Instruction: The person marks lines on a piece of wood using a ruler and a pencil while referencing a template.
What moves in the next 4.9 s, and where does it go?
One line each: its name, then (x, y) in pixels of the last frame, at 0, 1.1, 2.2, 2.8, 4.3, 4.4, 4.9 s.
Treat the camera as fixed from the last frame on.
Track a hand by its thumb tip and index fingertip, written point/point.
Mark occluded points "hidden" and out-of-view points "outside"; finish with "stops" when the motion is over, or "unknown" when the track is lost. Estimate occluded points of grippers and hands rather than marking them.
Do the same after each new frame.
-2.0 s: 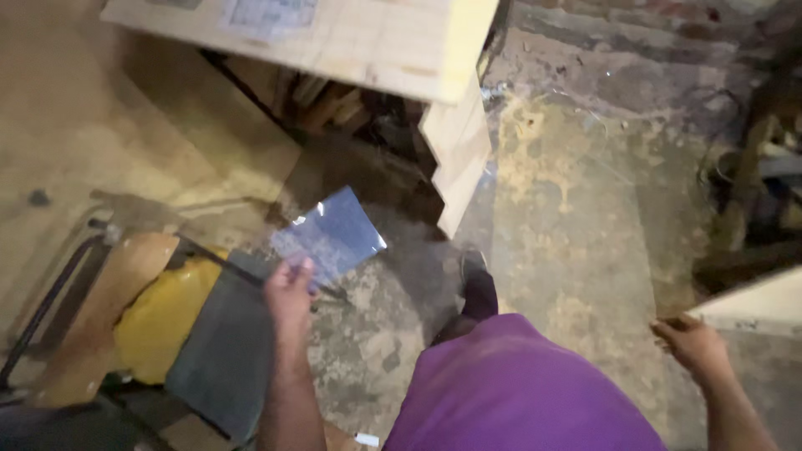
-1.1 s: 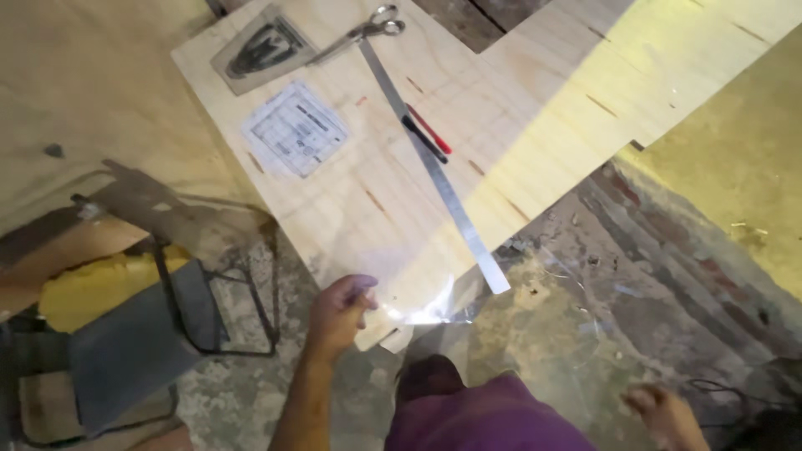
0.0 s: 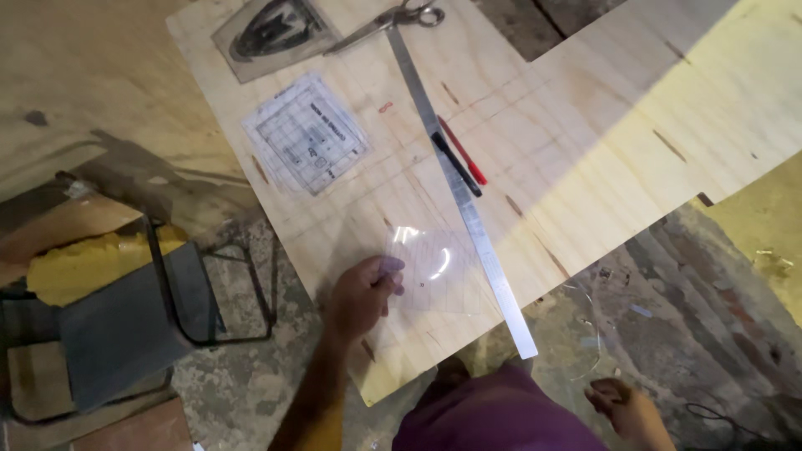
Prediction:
clear plastic template sheet: (432, 269) (399, 261) (506, 229) (505, 222) (511, 217) stops
long steel ruler: (459, 190) (547, 151) (571, 160) stops
black marker pen: (456, 165) (534, 143) (552, 145) stops
left hand: (395, 276)/(399, 268) (369, 276)/(370, 265) (467, 242)/(445, 222) (496, 259)/(474, 218) (486, 263)/(473, 229) stops
right hand: (587, 387)/(593, 384) (709, 266)/(699, 267) (562, 271)/(555, 234) (559, 259)/(554, 236) (560, 237)/(553, 219) stops

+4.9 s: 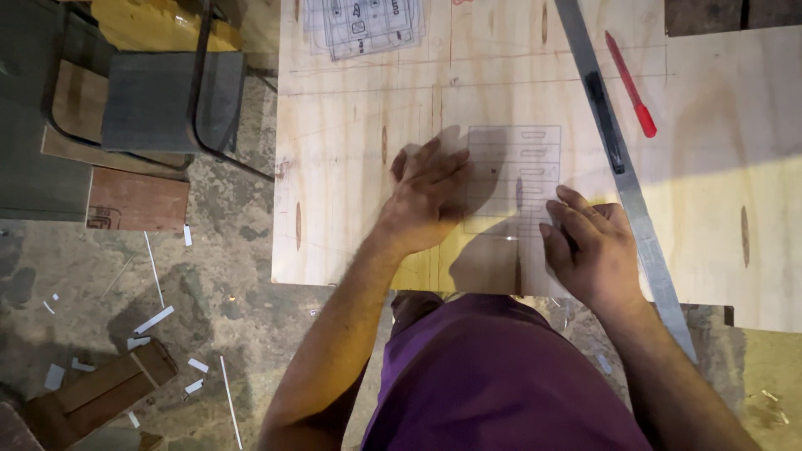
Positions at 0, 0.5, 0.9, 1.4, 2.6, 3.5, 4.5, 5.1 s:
clear plastic template sheet: (514, 180) (511, 181) (513, 180) (515, 178) (508, 203) (507, 209) (507, 203) (508, 200)
left hand: (467, 213)/(470, 171) (463, 214)/(468, 171) (466, 213)/(469, 170) (464, 215)/(470, 170) (460, 206)/(458, 150) (471, 204)/(449, 147) (474, 225)/(469, 178) (478, 228)/(470, 179)
right hand: (547, 227)/(552, 206) (545, 228)/(549, 207) (547, 226)/(550, 204) (548, 226)/(551, 205) (520, 275)/(522, 253) (533, 243)/(552, 215) (540, 225)/(543, 198) (547, 221)/(545, 194)

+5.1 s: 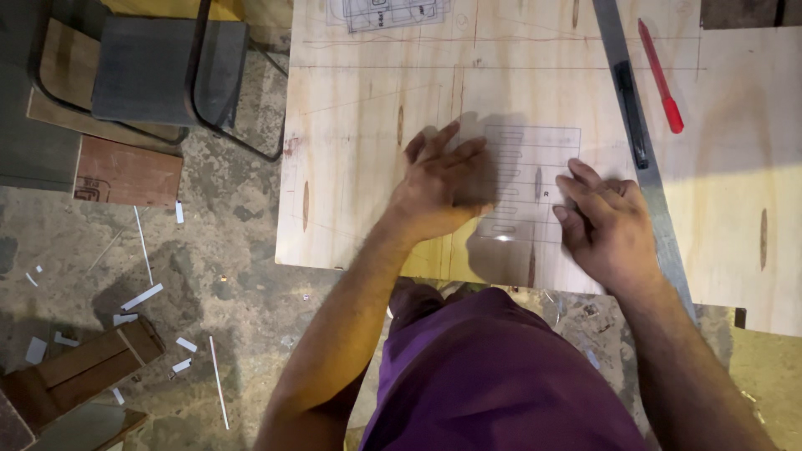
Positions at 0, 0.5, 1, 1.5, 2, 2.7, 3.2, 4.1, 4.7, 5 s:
long steel ruler: (638, 148) (638, 148) (638, 148) (638, 148) (638, 148) (632, 128) (718, 124) (617, 200) (750, 176) (712, 195)
black marker pen: (632, 115) (632, 115) (632, 115) (632, 115) (632, 115) (619, 117) (594, 133) stops
left hand: (490, 213)/(485, 163) (431, 166)/(432, 114) (423, 167)/(426, 120) (433, 166)/(440, 122) (488, 206)/(477, 150) (485, 207)/(475, 147) (472, 205)/(470, 148) (388, 181)/(376, 138) (610, 256)/(593, 226) (502, 235)/(494, 211)
right hand: (561, 209)/(562, 181) (564, 211)/(565, 184) (552, 212)/(557, 184) (554, 210)/(556, 183) (598, 195)/(608, 180) (639, 209)/(669, 207) (728, 249)/(749, 229) (671, 248)/(680, 228) (664, 233)/(681, 201) (670, 250)/(689, 212)

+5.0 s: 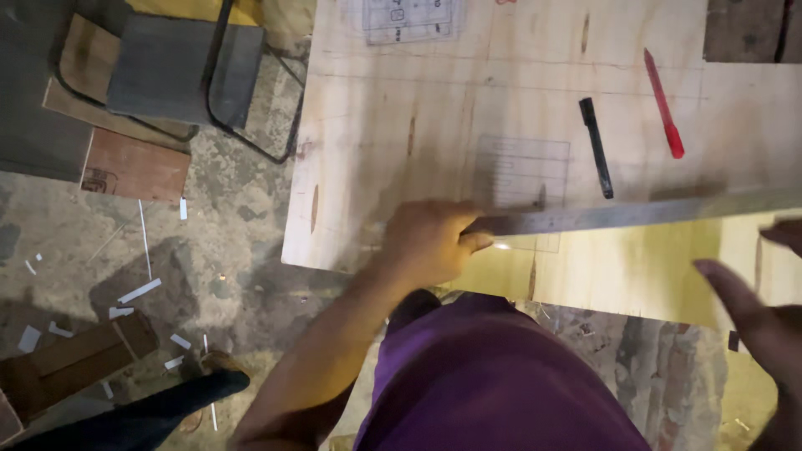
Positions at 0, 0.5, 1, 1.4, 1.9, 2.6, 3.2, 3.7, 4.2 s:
long steel ruler: (689, 209) (650, 255) (597, 227) (602, 222) stops
left hand: (493, 242)/(486, 219) (466, 248)/(459, 214) (378, 208)/(364, 184) (384, 205)/(365, 184) (383, 201)/(366, 181) (383, 201)/(366, 180) (372, 195)/(353, 173) (456, 277)/(457, 237) (472, 347)/(470, 301)
right hand: (654, 264)/(672, 228) (661, 269)/(670, 245) (659, 252)/(665, 227) (649, 248)/(655, 214) (638, 249)/(664, 214) (636, 244)/(661, 208) (650, 246)/(686, 212) (631, 282)/(647, 261) (593, 341)/(608, 337)

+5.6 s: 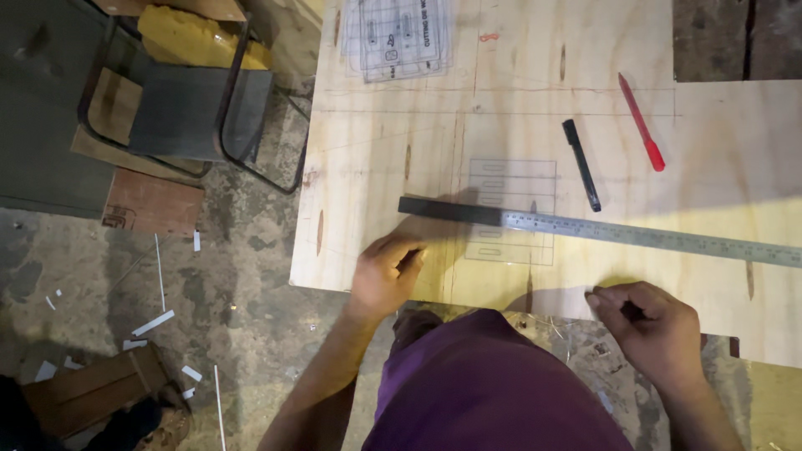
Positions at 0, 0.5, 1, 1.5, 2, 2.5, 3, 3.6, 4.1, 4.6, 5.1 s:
left hand: (421, 253)/(420, 244) (422, 254)/(422, 245) (407, 235)/(404, 224) (407, 231)/(404, 222) (408, 235)/(407, 226) (412, 233)/(410, 225) stops
right hand: (595, 302)/(603, 297) (595, 303)/(603, 297) (616, 260)/(623, 257) (612, 170)/(623, 152) (645, 235)/(663, 231) (626, 253)/(650, 244) stops

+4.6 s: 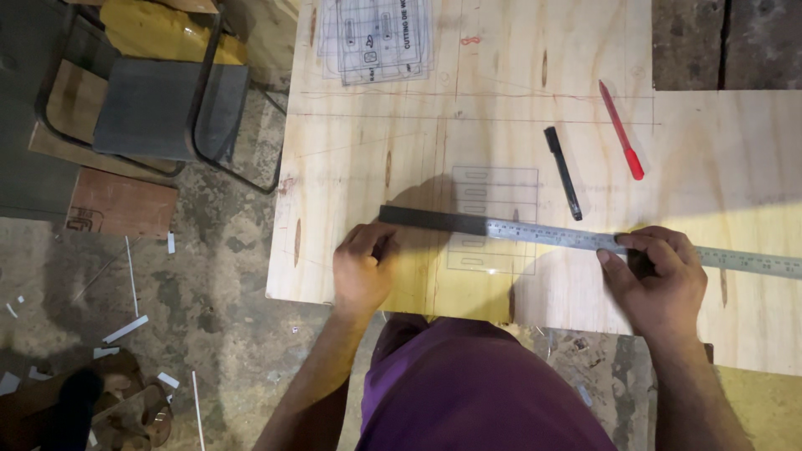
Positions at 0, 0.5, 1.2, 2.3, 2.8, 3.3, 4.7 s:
clear plastic template sheet: (494, 219) (494, 219) (494, 219) (494, 219) (494, 219) (494, 219) (520, 225)
long steel ruler: (583, 239) (583, 239) (583, 239) (583, 239) (583, 239) (585, 236) (648, 246)
black marker pen: (564, 173) (564, 173) (564, 173) hidden (705, 121) (703, 162) (703, 162)
red pen: (622, 130) (622, 130) (622, 130) (615, 129) (734, 159) (676, 228) (730, 267)
left hand: (395, 239)/(392, 230) (392, 240)/(391, 231) (396, 237)/(391, 231) (395, 238)/(390, 234) (395, 240)/(393, 229) (511, 319)/(493, 260) (531, 295)/(518, 251)
right hand: (604, 254)/(625, 243) (605, 254)/(625, 247) (608, 188)/(623, 170) (642, 142)/(658, 131) (700, 150)/(697, 131) (615, 255)/(637, 233) (670, 261)/(703, 272)

